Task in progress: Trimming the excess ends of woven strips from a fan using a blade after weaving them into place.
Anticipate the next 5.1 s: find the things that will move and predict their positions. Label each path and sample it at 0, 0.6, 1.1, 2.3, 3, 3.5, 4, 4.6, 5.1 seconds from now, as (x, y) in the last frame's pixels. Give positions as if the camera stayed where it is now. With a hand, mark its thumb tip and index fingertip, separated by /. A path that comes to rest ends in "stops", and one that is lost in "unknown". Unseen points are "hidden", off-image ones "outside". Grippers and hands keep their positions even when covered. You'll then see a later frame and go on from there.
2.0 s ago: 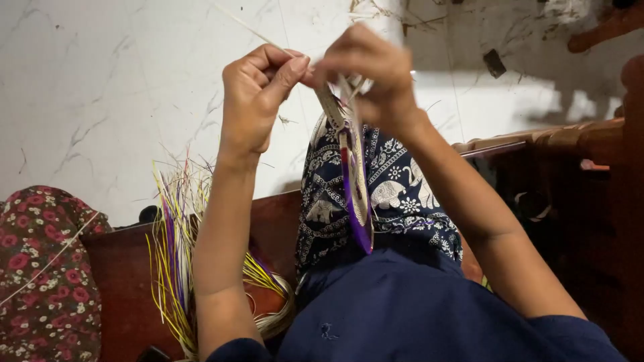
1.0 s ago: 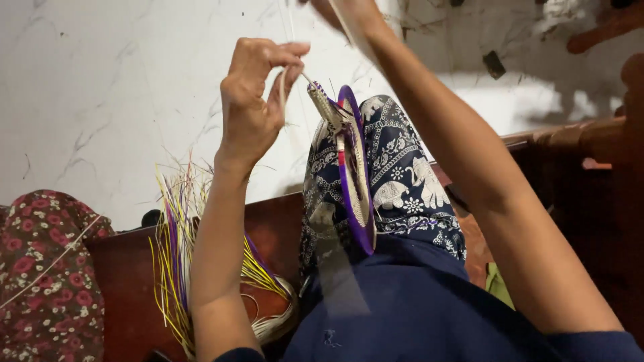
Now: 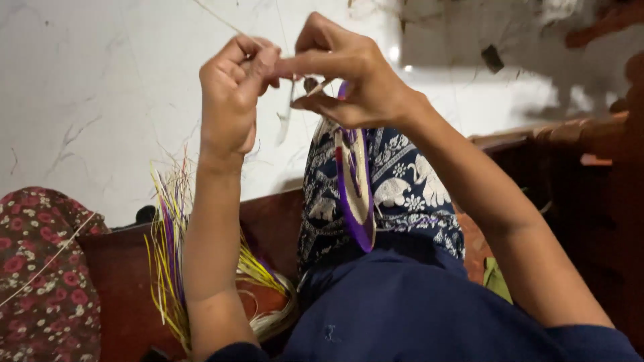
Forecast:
purple and cream woven fan: (353, 171) (344, 171) (341, 169) (336, 171) (345, 179) (369, 69) (386, 151) (392, 138) (378, 130)
left hand: (276, 51)/(274, 56) (262, 54)/(260, 60) (258, 54)/(258, 61) (245, 51)/(246, 62) (280, 70)/(262, 70) (356, 73)/(353, 78) (394, 107)/(386, 120) (396, 44)/(396, 34) (370, 34)/(362, 21)
right hand: (288, 104)/(270, 72) (284, 82)/(274, 56) (287, 92)/(276, 44) (265, 71)/(259, 68) (303, 94)/(308, 51) (378, 46)/(389, 26) (389, 113)/(384, 90) (478, 77)/(475, 67) outside

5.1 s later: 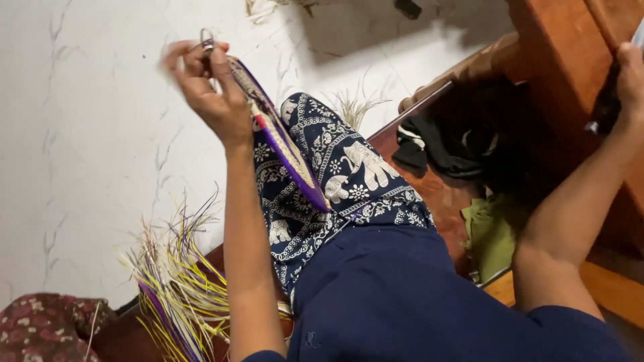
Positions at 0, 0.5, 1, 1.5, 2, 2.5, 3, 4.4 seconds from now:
purple and cream woven fan: (274, 136) (262, 139) (285, 143) (301, 137) (275, 89) (277, 92) (305, 135) (293, 159)
small knife with black handle: (615, 85) (542, 25) (295, 72) (326, 72) (388, 38) (359, 63) (399, 16) (562, 95)
left hand: (217, 52)/(198, 44) (185, 50)/(184, 51) (241, 59)/(250, 55) (271, 41)/(277, 42) (280, 18)/(287, 5) (291, 20)/(287, 5) (275, 34)/(278, 33) (243, 72)/(245, 76)
right hand: (625, 41)/(621, 58) (549, 15)/(566, 8) (294, 71)/(310, 67) (328, 65)/(338, 79) (361, 39)/(373, 35) (347, 61)/(357, 78) (377, 49)/(408, 13) (289, 75)/(261, 60)

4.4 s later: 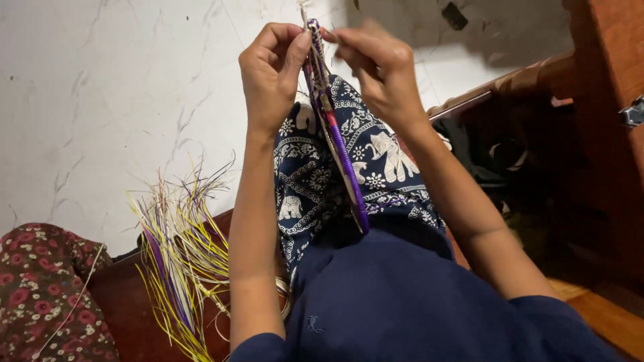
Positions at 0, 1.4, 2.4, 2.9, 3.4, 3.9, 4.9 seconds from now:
purple and cream woven fan: (335, 136) (311, 134) (280, 167) (282, 168) (282, 163) (282, 163) (281, 155)
left hand: (310, 38)/(309, 43) (262, 15)/(266, 19) (193, 72)/(200, 78) (203, 72)/(201, 74) (191, 53)/(196, 49) (199, 53)/(191, 51) (213, 56)/(220, 46)
right hand: (349, 52)/(328, 30) (303, 33)/(296, 42) (212, 99)/(222, 94) (212, 85)/(217, 82) (239, 65)/(227, 62) (259, 65)/(234, 61) (257, 80)/(260, 86)

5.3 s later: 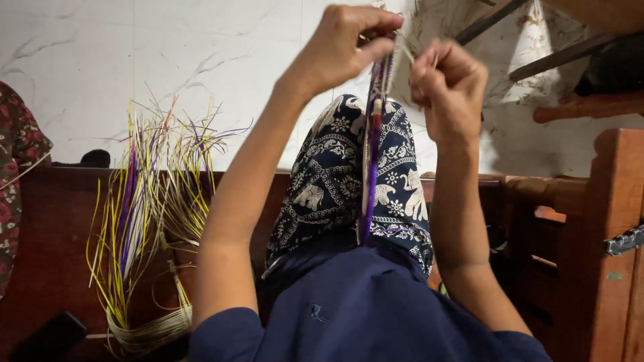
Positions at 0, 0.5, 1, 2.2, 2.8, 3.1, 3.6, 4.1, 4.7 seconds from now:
purple and cream woven fan: (372, 151) (368, 145) (363, 147) (350, 150) (349, 152) (351, 151) (352, 151) (352, 152) (345, 156)
left hand: (392, 47)/(402, 25) (387, 32)/(390, 25) (378, 32)/(379, 27) (347, 28)/(337, 35) (355, 41)/(347, 42) (354, 43)/(349, 36) (357, 41)/(355, 25) (351, 40)/(350, 26) (330, 40)/(333, 29)
right hand: (420, 65)/(420, 71) (402, 64)/(395, 42) (383, 56)/(382, 44) (357, 47)/(359, 47) (348, 58)/(352, 43) (365, 60)/(365, 67) (393, 48)/(376, 19) (366, 63)/(357, 49) (346, 60)/(343, 53)

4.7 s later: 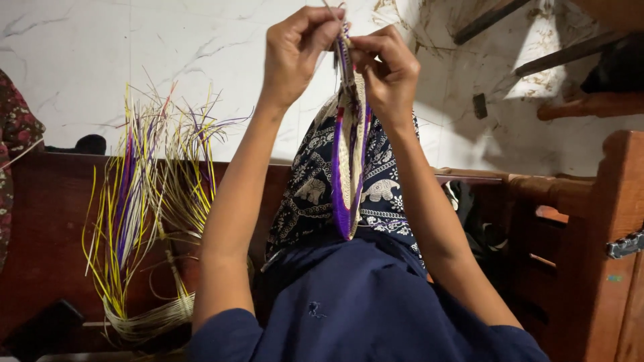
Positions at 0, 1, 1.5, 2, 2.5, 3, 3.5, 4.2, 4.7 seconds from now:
left hand: (338, 28)/(342, 16) (331, 27)/(322, 29) (331, 32)/(322, 39) (328, 37)/(315, 26) (341, 25)/(344, 2) (384, 36)/(388, 32) (373, 12)/(371, 12) (364, 21)/(362, 26) (354, 24)/(353, 30)
right hand: (354, 49)/(352, 42) (348, 42)/(341, 44) (337, 63)/(333, 37) (340, 53)/(341, 61) (343, 75)/(345, 75) (419, 34)/(406, 37) (387, 24)/(382, 16) (384, 27)/(375, 22) (378, 31)/(368, 25)

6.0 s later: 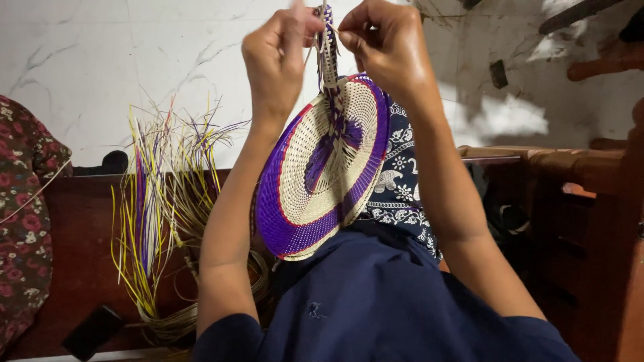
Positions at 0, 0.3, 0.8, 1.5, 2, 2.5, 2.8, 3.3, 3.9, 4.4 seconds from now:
purple and cream woven fan: (324, 159) (326, 160) (322, 166) (328, 168) (343, 171) (344, 170) (343, 170) (339, 169) (340, 169) (325, 165)
left hand: (299, 12)/(321, 26) (334, 12)/(332, 6) (326, 18)/(323, 13) (338, 23)/(332, 18) (375, 32)/(367, 28) (378, 28)/(372, 31) (374, 35)/(379, 14) (376, 68)/(368, 18) (380, 63)/(372, 24) (335, 41)/(333, 18)
right hand: (334, 33)/(343, 37) (342, 37)/(345, 44) (348, 32)/(345, 42) (349, 46)/(360, 62) (380, 55)/(390, 61) (374, 38)/(428, 55) (377, 33)/(409, 57) (363, 34)/(385, 31) outside/(408, 1) (391, 56)/(366, 21)

